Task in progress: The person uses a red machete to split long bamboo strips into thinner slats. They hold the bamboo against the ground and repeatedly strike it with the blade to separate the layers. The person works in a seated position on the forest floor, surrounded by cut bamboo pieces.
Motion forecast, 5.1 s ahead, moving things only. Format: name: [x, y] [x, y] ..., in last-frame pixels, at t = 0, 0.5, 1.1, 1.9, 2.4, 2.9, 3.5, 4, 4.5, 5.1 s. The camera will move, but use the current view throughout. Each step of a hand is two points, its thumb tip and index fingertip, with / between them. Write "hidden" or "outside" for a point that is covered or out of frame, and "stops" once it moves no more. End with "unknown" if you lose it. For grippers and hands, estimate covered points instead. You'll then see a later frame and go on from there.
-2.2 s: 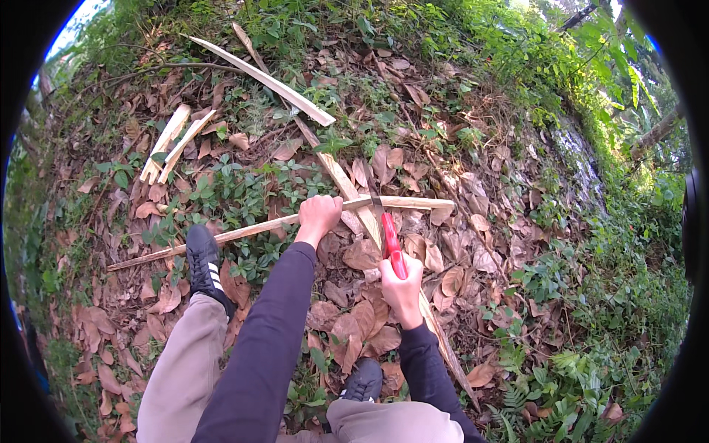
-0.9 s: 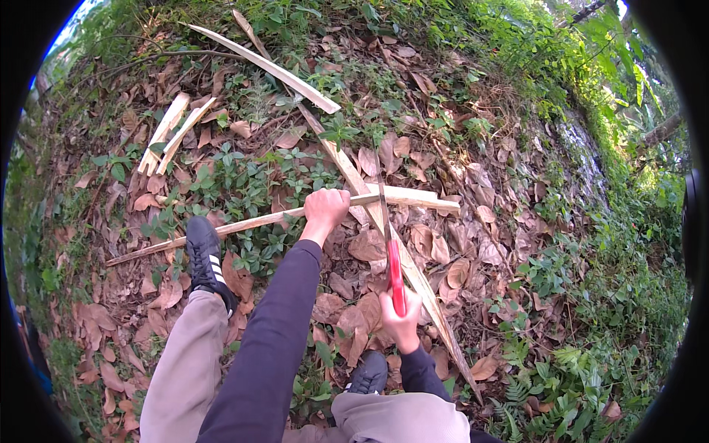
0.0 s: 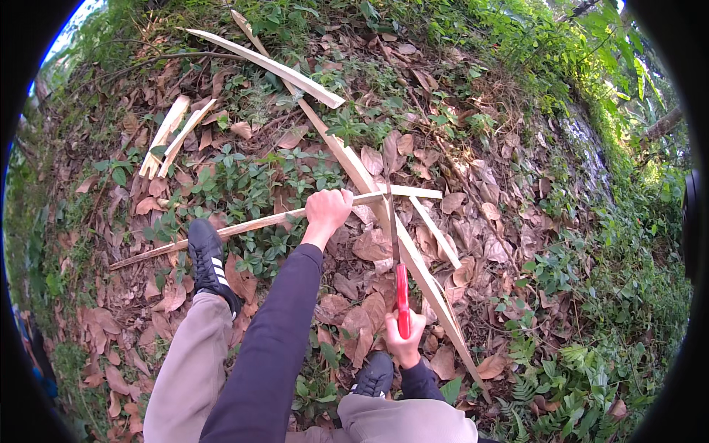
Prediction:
hand saw with red handle: [398, 260] [443, 295] [443, 298] [489, 300] [505, 322] [601, 240] [491, 206] [486, 196] [498, 210] [514, 222]
long thin bamboo strip: [271, 219] [248, 228] [242, 240] stops
short flat bamboo slat: [435, 231] [435, 231] [435, 231] [433, 210] [407, 188] [303, 78] [175, 129] [183, 132] [184, 131] [148, 119]
short narrow bamboo slat: [414, 192] [414, 192] [414, 192] [414, 192] [404, 192] [290, 70] [166, 127] [189, 127] [186, 125] [153, 116]
left hand: [345, 188]/[336, 202] [354, 212]/[337, 203] [334, 141]/[317, 131] [414, 207]/[421, 199] [401, 187]/[400, 181] [274, 108]/[268, 99] [176, 156]/[164, 150] [184, 149]/[173, 147] [187, 150]/[174, 150] [169, 142]/[170, 136]
right hand: [389, 311]/[395, 319] [425, 325]/[427, 338] [427, 324]/[426, 336] [465, 357]/[456, 371] [499, 362]/[492, 361] [580, 309]/[581, 300] [529, 302]/[527, 341] [529, 284]/[521, 296] [539, 295]/[535, 330] [548, 310]/[543, 352]

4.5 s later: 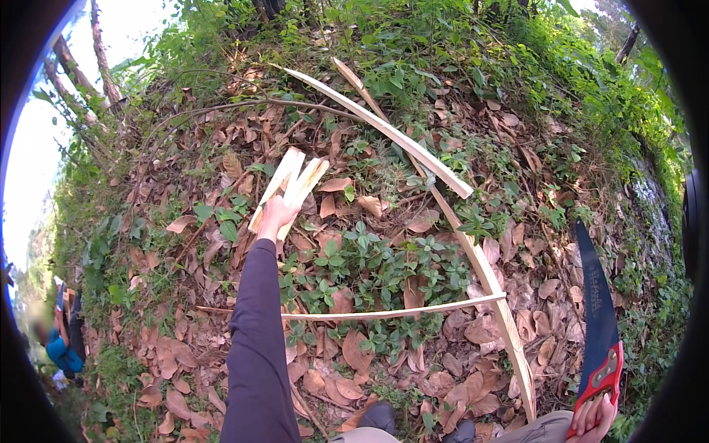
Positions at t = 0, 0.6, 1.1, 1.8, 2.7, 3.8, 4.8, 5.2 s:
hand saw with red handle: [599, 332] [607, 342] [606, 350] [573, 353] [564, 384] [570, 393] stops
short flat bamboo slat: [300, 190] [267, 176] [290, 192] stops
short narrow bamboo slat: [307, 188] [280, 179] [319, 189] stops
left hand: [300, 209]/[283, 205] [287, 202]/[286, 194] [284, 213]/[242, 191] [329, 427]/[311, 410] [346, 433]/[349, 419] [308, 350]/[311, 341] [351, 339]/[331, 312] [337, 324]/[333, 316]
right hand: [608, 394]/[600, 416] [610, 402]/[600, 429] [607, 405]/[606, 404] [588, 381]/[588, 360] [591, 381]/[579, 368] [596, 380]/[582, 360] [587, 396]/[580, 379] [583, 396]/[577, 383]

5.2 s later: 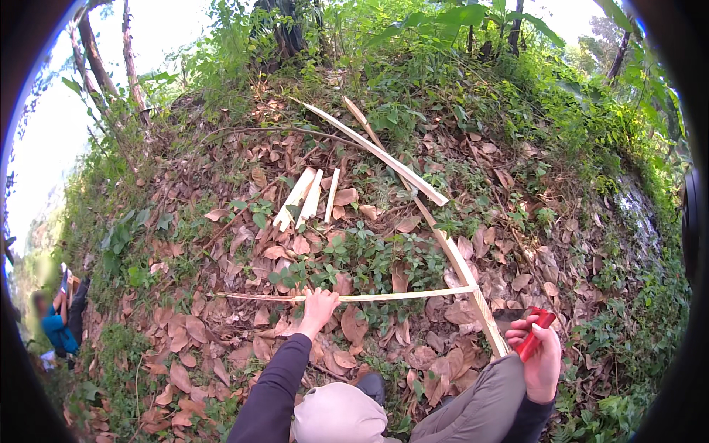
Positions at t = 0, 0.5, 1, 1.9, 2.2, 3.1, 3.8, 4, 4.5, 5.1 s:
hand saw with red handle: [526, 326] [525, 325] [527, 322] [522, 324] [526, 324] [523, 326] [523, 323] [523, 322] [518, 309] [519, 310]
long thin bamboo strip: [349, 298] [365, 288] [363, 288] [358, 290] hidden hidden [355, 291] [369, 290] stops
left hand: [338, 304]/[335, 297] [348, 306]/[344, 286] [347, 312]/[346, 287] [350, 319]/[348, 286] unknown

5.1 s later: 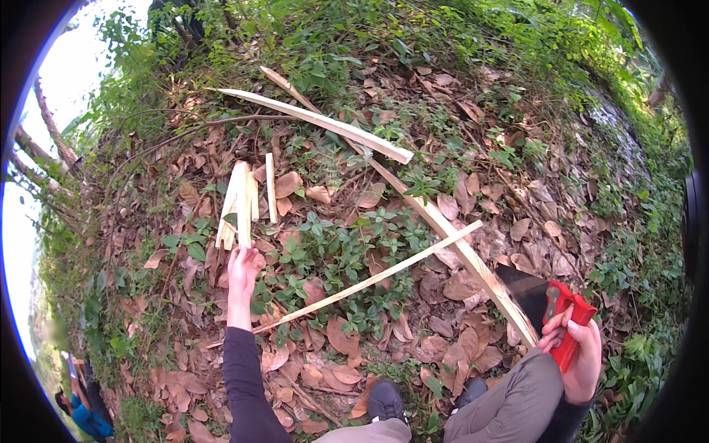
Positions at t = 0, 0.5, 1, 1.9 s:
hand saw with red handle: [548, 305] [568, 315] stops
short flat bamboo slat: [243, 207] [414, 236] [438, 245] [438, 245]
left hand: [243, 247]/[245, 244] [372, 267]/[369, 261] [395, 264]/[389, 255] [394, 263]/[397, 250]
right hand: [576, 320]/[566, 322] [590, 330]/[581, 324] [597, 333]/[587, 328] [593, 369]/[594, 360]

